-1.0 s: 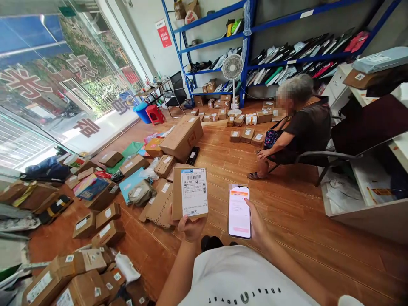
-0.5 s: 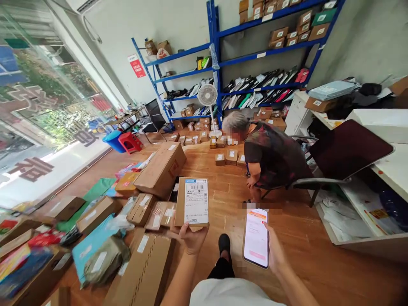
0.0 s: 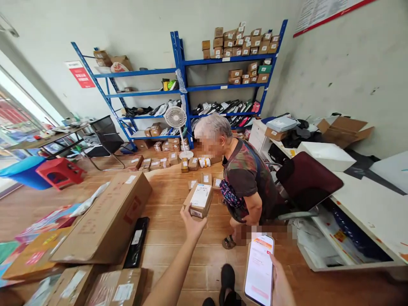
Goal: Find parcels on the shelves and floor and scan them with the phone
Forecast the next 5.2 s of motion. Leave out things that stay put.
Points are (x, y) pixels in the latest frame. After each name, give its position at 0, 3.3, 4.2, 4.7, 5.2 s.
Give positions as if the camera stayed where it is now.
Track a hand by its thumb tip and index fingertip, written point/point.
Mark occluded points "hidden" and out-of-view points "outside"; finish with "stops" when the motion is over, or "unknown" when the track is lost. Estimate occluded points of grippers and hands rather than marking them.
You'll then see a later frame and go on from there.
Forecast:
smartphone: (259, 269) (182, 133) (174, 133) stops
flat cardboard parcel with blue-topped white label: (199, 200) (200, 120) (200, 120) (200, 120) hidden
right hand: (266, 252)/(258, 255) (182, 132)/(185, 133) (177, 128)/(178, 131) (172, 129)/(175, 129) unknown

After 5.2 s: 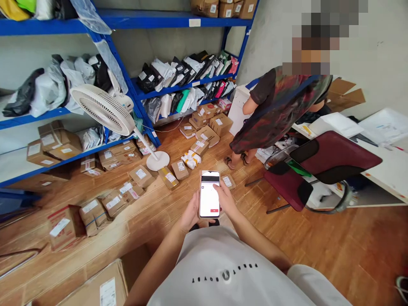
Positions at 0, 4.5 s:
smartphone: (210, 195) (240, 150)
left hand: (197, 192)/(207, 186) (224, 195)/(222, 199)

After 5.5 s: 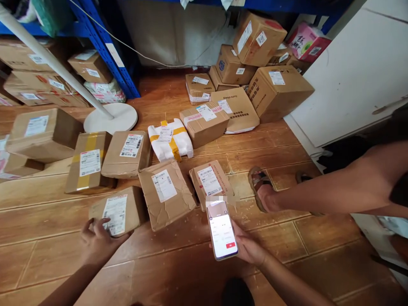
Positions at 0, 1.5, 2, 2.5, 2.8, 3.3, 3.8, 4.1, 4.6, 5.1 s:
smartphone: (221, 229) (214, 204) (214, 209) (198, 236) (188, 236) (153, 222) (149, 222) (150, 223) (148, 226) (137, 263)
right hand: (236, 237)/(220, 215) (220, 213)/(214, 193) (218, 229)/(214, 198) (206, 260)/(196, 223) (191, 246)/(187, 220) (157, 213)/(155, 208) (154, 213)/(150, 210) (155, 213)/(151, 209) (149, 250)/(152, 211) (138, 290)/(141, 243)

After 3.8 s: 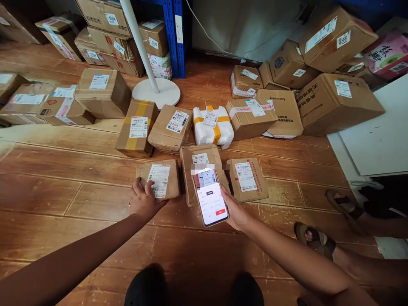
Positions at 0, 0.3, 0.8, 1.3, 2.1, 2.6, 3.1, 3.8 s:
smartphone: (210, 196) (211, 196) (210, 199) (198, 228) (166, 248) (183, 249) (188, 253) (141, 249)
left hand: (167, 198)/(152, 182) (167, 198)/(151, 182) (168, 198)/(152, 181) (165, 200)/(152, 183) (125, 185)/(117, 182) (173, 185)/(164, 160) (135, 195)/(144, 174) (123, 187)/(126, 175)
right hand: (220, 189)/(209, 185) (220, 188)/(209, 184) (218, 220)/(210, 186) (207, 253)/(196, 212) (177, 276)/(166, 226) (193, 274)/(184, 227) (197, 275)/(186, 231) (140, 272)/(146, 226)

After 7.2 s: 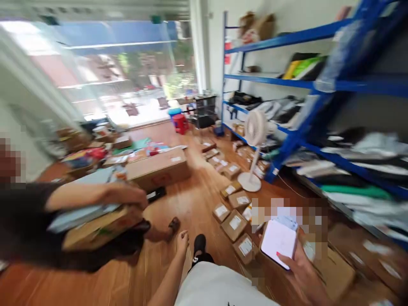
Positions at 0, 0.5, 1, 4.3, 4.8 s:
smartphone: (279, 241) (245, 237) (199, 198) hidden hidden
right hand: (278, 247)/(284, 230) (251, 245)/(245, 222) (199, 198)/(207, 190) unknown

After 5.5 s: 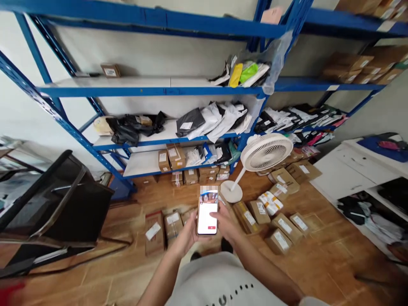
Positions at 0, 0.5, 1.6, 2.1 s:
smartphone: (208, 212) (207, 214) (205, 225) (205, 227)
left hand: (196, 213)/(207, 209) (197, 215)/(200, 204) (196, 223)/(202, 212) (199, 235)/(197, 212)

